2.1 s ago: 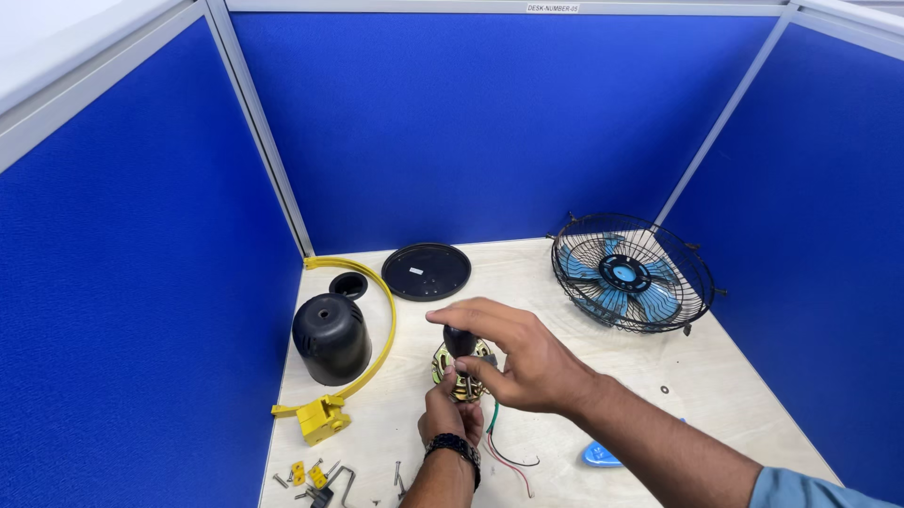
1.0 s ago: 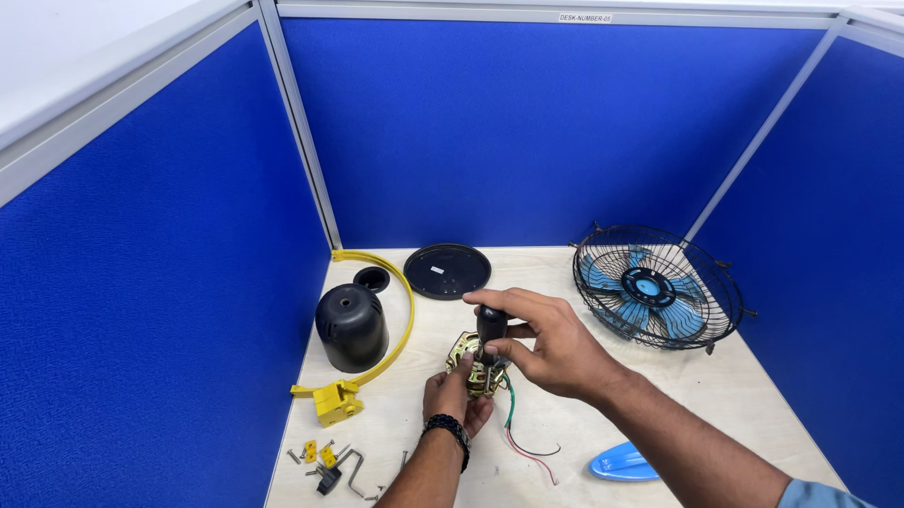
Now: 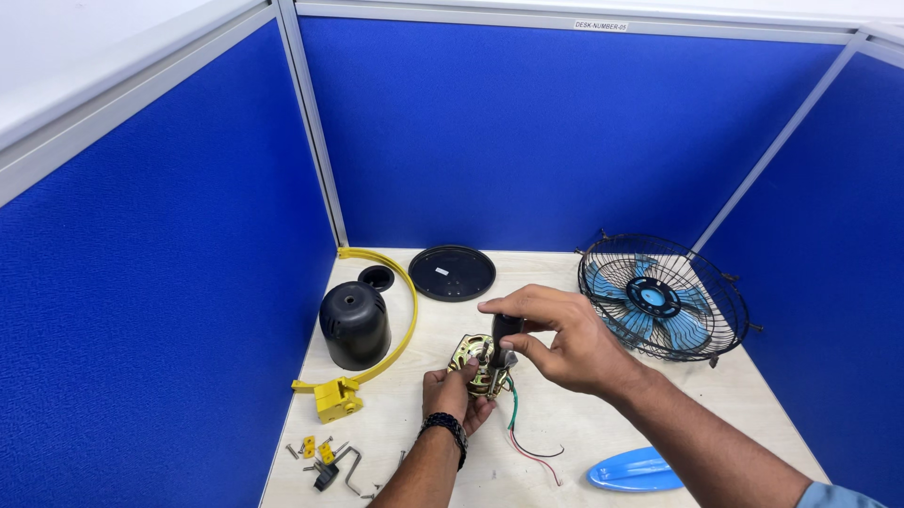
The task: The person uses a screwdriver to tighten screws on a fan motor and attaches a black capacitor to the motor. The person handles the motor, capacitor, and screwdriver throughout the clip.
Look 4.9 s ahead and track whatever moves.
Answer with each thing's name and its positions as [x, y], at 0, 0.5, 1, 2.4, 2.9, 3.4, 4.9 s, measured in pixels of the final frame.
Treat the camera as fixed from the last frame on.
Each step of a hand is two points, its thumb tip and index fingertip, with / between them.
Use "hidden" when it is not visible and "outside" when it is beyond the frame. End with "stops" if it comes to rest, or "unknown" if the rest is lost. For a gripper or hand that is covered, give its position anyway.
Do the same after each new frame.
black-handled screwdriver: [504, 340] [500, 334] [495, 353] [506, 348] [518, 348] [600, 348] [554, 364]
brass fan motor with wires: [479, 365] [476, 366] [477, 367] [476, 368] [480, 370] [476, 366] [481, 385]
small black capacitor: [508, 358] [508, 358] [508, 358] [508, 358] [508, 358] [493, 357] [507, 381]
left hand: [473, 358]/[459, 375] [471, 357]/[456, 375] [473, 360]/[458, 376] [471, 362]/[475, 375] [472, 365]/[464, 378] [465, 357]/[455, 374] [359, 422]/[358, 441]
right hand: [502, 343]/[482, 310] [494, 337]/[490, 305] [499, 362]/[478, 322] [501, 354]/[494, 320] [511, 349]/[507, 319] [646, 333]/[648, 326] [553, 399]/[550, 390]

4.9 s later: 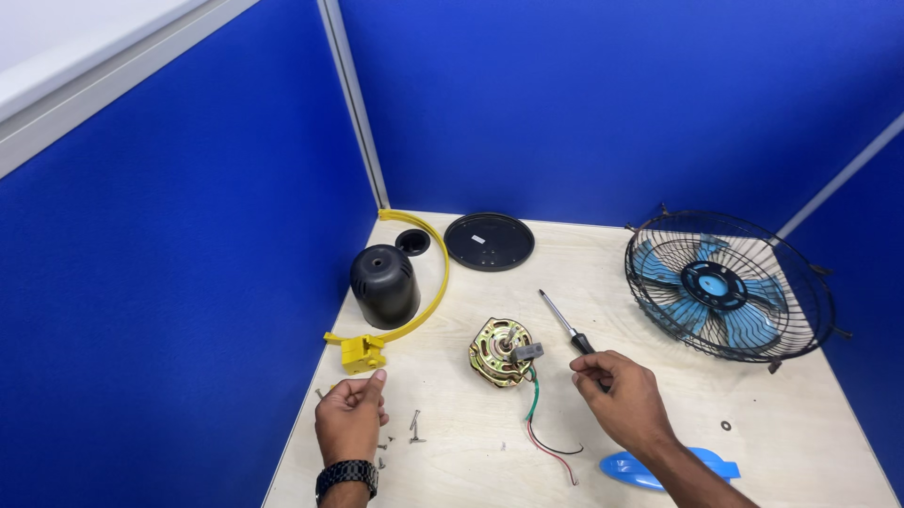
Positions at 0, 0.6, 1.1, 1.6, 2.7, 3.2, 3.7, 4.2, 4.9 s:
black dome-shaped motor housing: [384, 286] [384, 286] [392, 276] [390, 279] [424, 315] [423, 295] [403, 318] [403, 338] [420, 311]
left hand: [383, 375]/[382, 392] [429, 351]/[397, 322] [407, 298]/[388, 255] [403, 295]/[386, 251] [424, 313]/[379, 284] [402, 295]/[364, 277] [381, 312]/[349, 308] [419, 347]/[349, 316] [462, 369]/[428, 290]
right hand: [577, 378]/[576, 369] [609, 401]/[609, 391] [608, 403]/[607, 395] [514, 382]/[542, 337] [513, 364]/[521, 334] [510, 364]/[527, 319] [493, 375]/[520, 319] [505, 370]/[520, 339] [549, 352]/[531, 328]

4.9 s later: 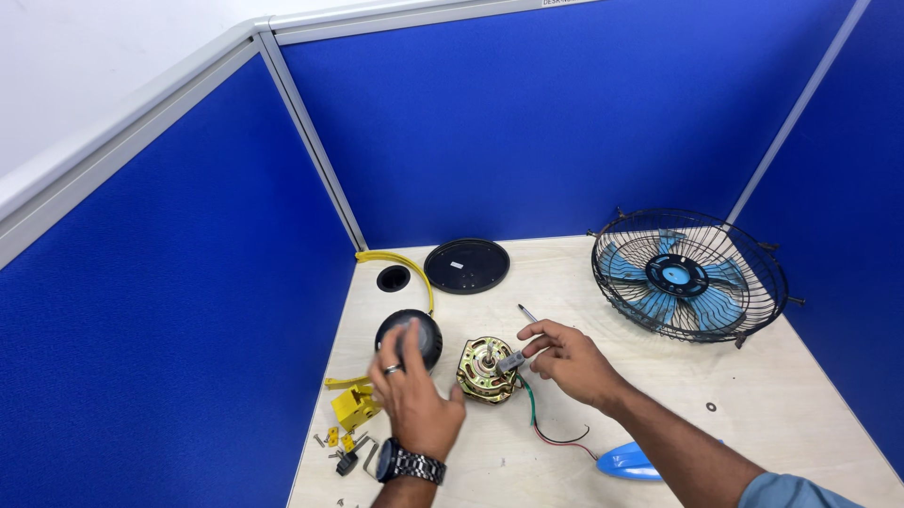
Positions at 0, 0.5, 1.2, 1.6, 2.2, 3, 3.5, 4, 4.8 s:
black-handled screwdriver: [551, 337] [551, 337] [551, 337] [551, 337] [551, 337] [551, 337] [557, 349] [556, 311] [514, 316]
small black capacitor: [510, 361] [513, 364] [508, 350] [515, 360] [518, 372] [522, 381] [517, 384] stops
left hand: [458, 393]/[414, 321] [513, 403]/[485, 349] [517, 397]/[493, 361] [514, 389]/[475, 332] [518, 404]/[477, 338] [518, 395]/[494, 331] [530, 405]/[497, 336] [527, 406]/[506, 354] [529, 395]/[503, 359]
right hand: [540, 363]/[519, 342] [519, 373]/[509, 359] [543, 366]/[556, 340] [509, 349]/[522, 369] [525, 371]/[526, 384] [519, 396]/[521, 407] [572, 394]/[594, 367] [566, 320]/[570, 295] [524, 313]/[526, 269]

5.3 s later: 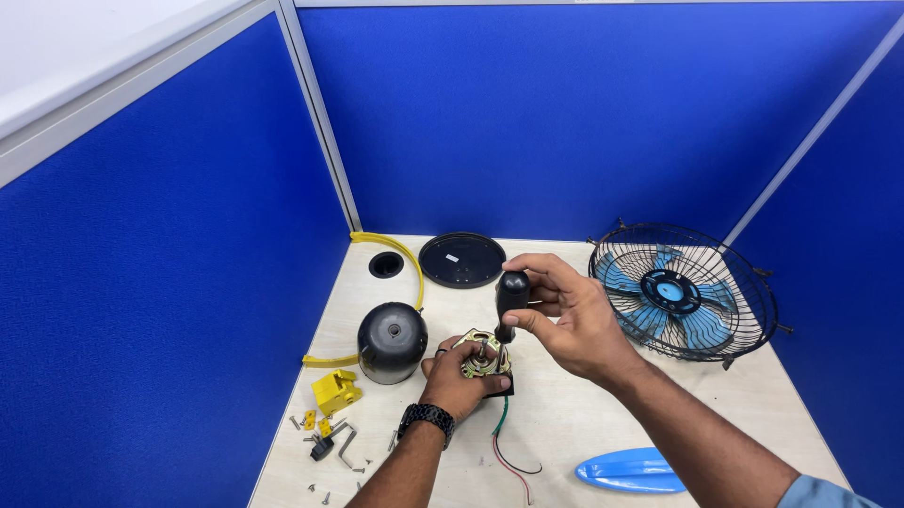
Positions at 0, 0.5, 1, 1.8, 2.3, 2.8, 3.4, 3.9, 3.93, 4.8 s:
left hand: [509, 390]/[487, 355] [535, 395]/[491, 363] [531, 399]/[494, 354] [532, 378]/[497, 354] [533, 392]/[493, 354] [532, 392]/[494, 360] [535, 391]/[492, 356] [537, 383]/[494, 354] [534, 377]/[493, 356] [511, 362]/[495, 360]
right hand: [503, 317]/[503, 267] [497, 305]/[501, 264] [510, 304]/[497, 266] [494, 298]/[486, 272] [498, 295]/[489, 265] [501, 289]/[496, 269] [513, 280]/[503, 261] [498, 288]/[511, 280] [500, 285]/[516, 278] [504, 282]/[494, 252]

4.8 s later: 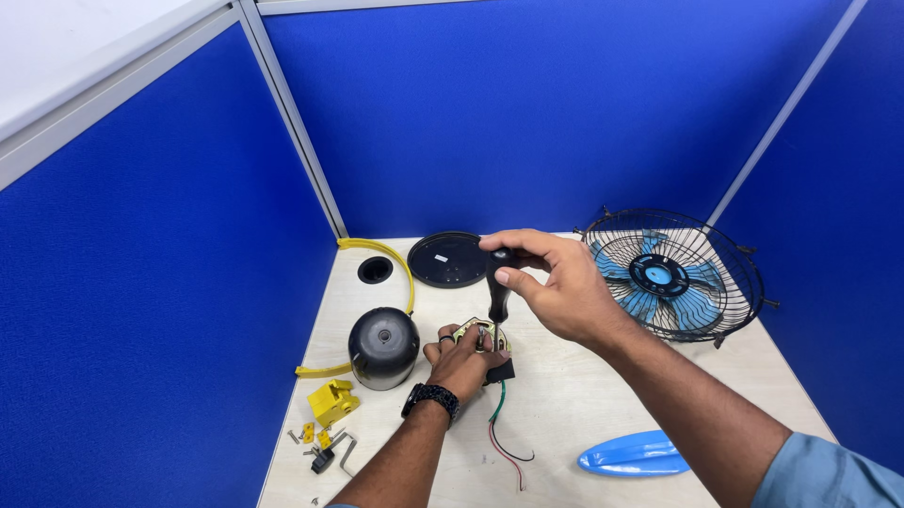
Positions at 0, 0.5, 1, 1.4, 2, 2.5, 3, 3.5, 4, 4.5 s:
left hand: [508, 354]/[492, 354] [511, 357]/[495, 352] [513, 365]/[494, 351] [519, 386]/[490, 351] [479, 357]/[492, 349] [491, 360]/[498, 350] [493, 350]/[495, 341] [493, 354]/[497, 347] [492, 344]/[488, 334] [493, 344]/[488, 336]
right hand: [496, 276]/[484, 247] [491, 276]/[486, 260] [503, 270]/[483, 244] [492, 280]/[482, 254] [504, 270]/[506, 243] [500, 278]/[491, 259] [504, 275]/[500, 252] [511, 270]/[494, 248] [522, 266]/[500, 243] [514, 268]/[506, 250]

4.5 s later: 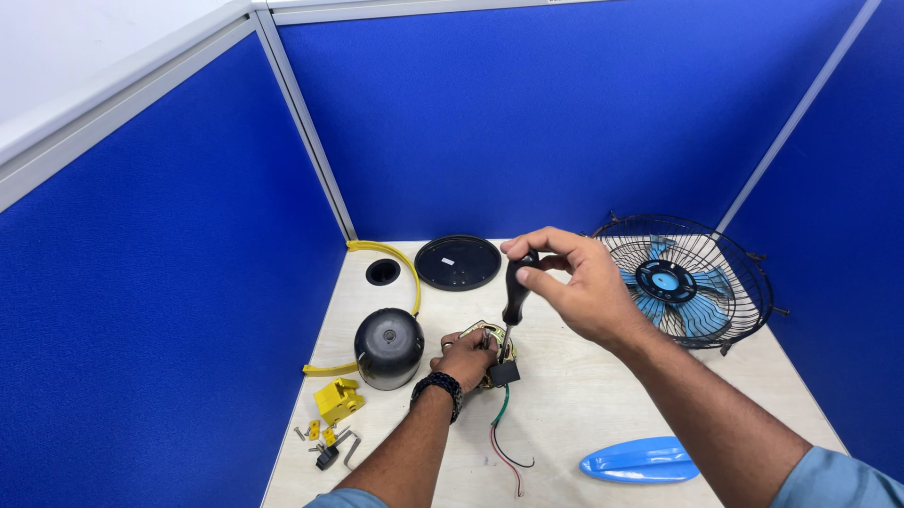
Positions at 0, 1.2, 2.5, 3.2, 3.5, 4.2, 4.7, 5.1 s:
black-handled screwdriver: [514, 303] [511, 307] [493, 360] [569, 368] [586, 365] stops
small black capacitor: [504, 373] [504, 373] [504, 373] [504, 373] [504, 373] [503, 394] [525, 399] [554, 396]
left hand: [498, 349]/[493, 341] [498, 360]/[498, 354] [507, 368]/[482, 346] [508, 364]/[493, 354] [502, 350]/[488, 351] [517, 354]/[485, 347] [484, 347]/[480, 344] [480, 349]/[492, 346]
right hand: [518, 275]/[510, 256] [531, 261]/[514, 245] [513, 377]/[505, 362] [575, 383]/[575, 367] [521, 397]/[529, 372] [513, 412]/[517, 399] [510, 404]/[522, 376] [497, 413]/[522, 365]

